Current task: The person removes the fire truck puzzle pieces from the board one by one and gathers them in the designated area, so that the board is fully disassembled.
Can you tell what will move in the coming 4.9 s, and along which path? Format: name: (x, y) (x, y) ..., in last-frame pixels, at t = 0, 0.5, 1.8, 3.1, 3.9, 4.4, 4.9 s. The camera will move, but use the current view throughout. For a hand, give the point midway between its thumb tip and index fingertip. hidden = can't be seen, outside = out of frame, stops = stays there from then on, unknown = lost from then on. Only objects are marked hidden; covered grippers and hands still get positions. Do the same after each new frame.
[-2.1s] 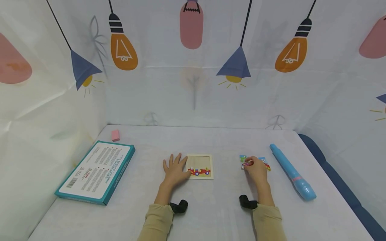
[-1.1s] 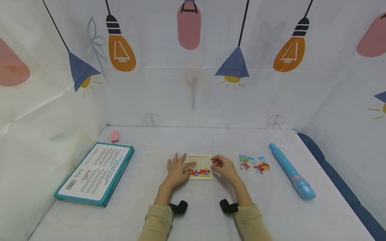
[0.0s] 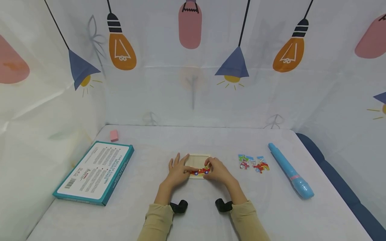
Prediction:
puzzle piece with red truck end and wheel: (206, 171) (214, 166) (260, 172) (264, 171) (269, 179) stops
right hand: (205, 174) (214, 166) (264, 172) (263, 171) (225, 163) (200, 172) (197, 177)

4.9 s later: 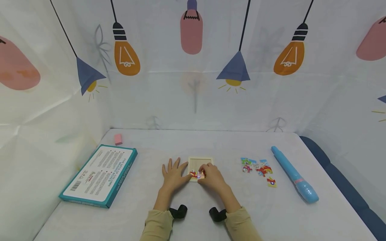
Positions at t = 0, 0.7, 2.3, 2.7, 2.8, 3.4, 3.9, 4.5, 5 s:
puzzle piece with red truck body and blue wheel: (200, 175) (207, 170) (260, 179) stops
right hand: (200, 180) (209, 171) (266, 181) (262, 176) (255, 173) (233, 165) (210, 167) (193, 178) (194, 174)

